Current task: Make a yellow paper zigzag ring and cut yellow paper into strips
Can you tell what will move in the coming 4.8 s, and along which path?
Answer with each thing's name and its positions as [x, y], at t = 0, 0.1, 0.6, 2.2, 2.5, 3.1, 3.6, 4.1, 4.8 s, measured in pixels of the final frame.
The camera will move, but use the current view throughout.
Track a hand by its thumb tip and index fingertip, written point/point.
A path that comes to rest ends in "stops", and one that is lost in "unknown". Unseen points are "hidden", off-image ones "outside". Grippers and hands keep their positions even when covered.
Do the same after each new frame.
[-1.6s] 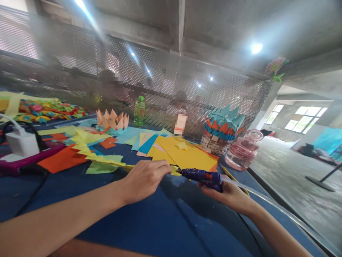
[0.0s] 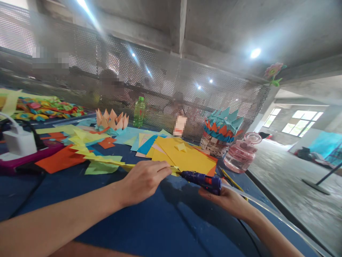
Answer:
dark blue hot glue gun: [205, 181] [205, 181] [205, 181] [207, 178] [212, 173] [250, 189] [249, 192] [247, 193] hidden
yellow paper zigzag chain: [110, 161] [110, 161] [109, 161] [108, 158] [104, 158] [103, 158] [104, 158] [103, 159] [101, 159]
left hand: [163, 173]/[170, 174] [163, 174]/[171, 175] [163, 172]/[171, 173] [160, 166]/[169, 166] [158, 162]/[167, 161] [159, 162]/[167, 162] [160, 162]/[167, 162] [160, 162]/[168, 162] [158, 165]/[166, 166]
right hand: [200, 193]/[200, 196] [201, 194]/[200, 197] [199, 192]/[196, 189] [202, 185]/[204, 189] [213, 183]/[213, 173] [249, 198]/[253, 189] [252, 203]/[250, 192] [249, 188]/[243, 185] [197, 154]/[194, 153]

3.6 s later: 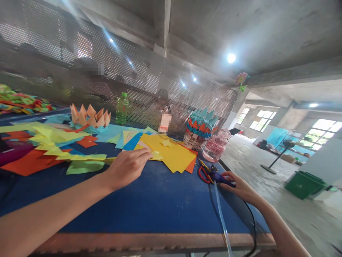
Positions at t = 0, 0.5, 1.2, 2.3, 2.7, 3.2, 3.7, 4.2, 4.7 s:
yellow paper zigzag chain: [90, 156] [89, 158] [87, 158] [90, 157] [100, 157] [103, 159] [103, 161] [103, 161] [106, 158]
small folded yellow paper piece: [165, 143] [165, 143] [165, 143] [180, 153] [176, 159] [176, 165] [174, 167] stops
left hand: [147, 158]/[153, 157] [147, 158]/[154, 158] [145, 160]/[152, 161] [155, 157]/[158, 161] [161, 161]/[162, 163] [163, 164]/[163, 167] stops
right hand: [220, 184]/[220, 177] [218, 173]/[214, 171] [180, 149]/[177, 149] [184, 153]/[185, 153] [180, 160]/[181, 158] [177, 165]/[179, 163] [177, 166]/[178, 168] stops

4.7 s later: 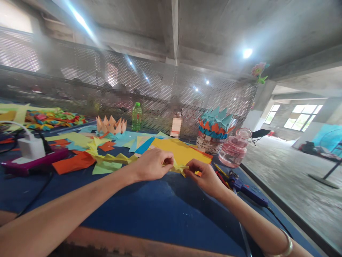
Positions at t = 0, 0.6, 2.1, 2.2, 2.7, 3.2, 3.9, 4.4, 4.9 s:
yellow paper zigzag chain: [115, 158] [125, 151] [122, 158] [122, 158] [120, 162] [117, 162] [114, 162] [116, 168] [114, 168]
small folded yellow paper piece: [182, 171] [182, 171] [186, 176] [187, 176] [184, 178] [184, 178] [183, 177] [184, 181] [184, 171]
left hand: [170, 165]/[171, 168] [169, 166]/[170, 170] [177, 177]/[177, 178] [177, 177]/[177, 179] [176, 177]/[175, 180] [175, 176]/[174, 179] [176, 177]/[174, 178] [177, 180]/[174, 180] [177, 172]/[174, 173]
right hand: [185, 170]/[187, 174] [184, 173]/[189, 177] [182, 178]/[183, 179] [182, 179]/[182, 179] [181, 182]/[181, 181] [182, 184]/[180, 181] [181, 179]/[179, 177] [188, 169]/[186, 168] [191, 165]/[187, 163]

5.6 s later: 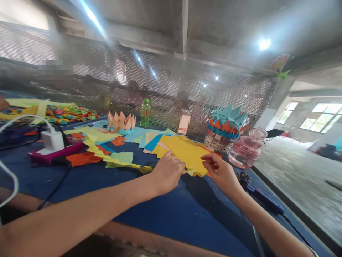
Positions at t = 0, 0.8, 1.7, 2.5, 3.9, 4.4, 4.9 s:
yellow paper zigzag chain: [126, 165] [126, 164] [127, 164] [129, 165] [134, 170] [132, 172] [131, 167]
left hand: [183, 171]/[180, 175] [188, 173]/[185, 173] [191, 165]/[191, 163] [191, 167]/[197, 171] [112, 143]/[98, 148] [113, 142]/[98, 148] [136, 131]/[143, 134]
right hand: [204, 162]/[202, 160] [206, 159]/[202, 162] [205, 163]/[199, 153] [205, 169]/[195, 155] [196, 171]/[188, 169] [197, 171]/[187, 170] [198, 170]/[195, 160]

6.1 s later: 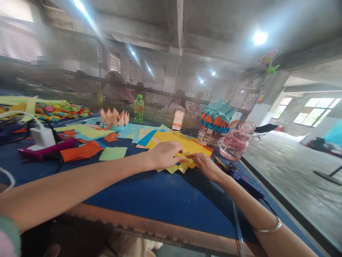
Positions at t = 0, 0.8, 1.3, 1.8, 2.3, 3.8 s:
yellow paper zigzag chain: [170, 169] [164, 149] [165, 149] stops
small folded yellow paper piece: [189, 163] [191, 171] [187, 167] [186, 169] [184, 168] [185, 164]
left hand: [184, 159]/[182, 155] [174, 168]/[174, 169] [171, 163]/[177, 161] [171, 164]/[178, 166] [166, 164]/[174, 168] [175, 167]/[182, 169]
right hand: [193, 157]/[185, 158] [198, 170]/[186, 168] [191, 165]/[192, 167] [190, 167]/[190, 167] [189, 166]/[188, 167] [187, 165]/[186, 167]

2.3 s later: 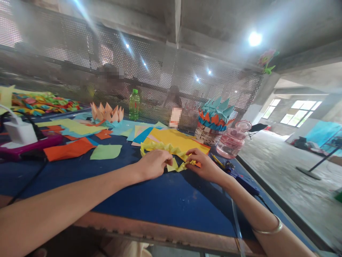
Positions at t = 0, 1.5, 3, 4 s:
dark blue hot glue gun: [239, 177] [239, 177] [236, 151] [200, 163]
yellow paper zigzag chain: [163, 146] [165, 148] [170, 148] [167, 145]
left hand: [163, 163]/[171, 167] [173, 166]/[180, 168] [169, 162]/[177, 165] [164, 158]/[170, 163]
right hand: [187, 165]/[186, 166] [184, 164]/[184, 165] [230, 158]/[226, 155] [196, 171]/[193, 172]

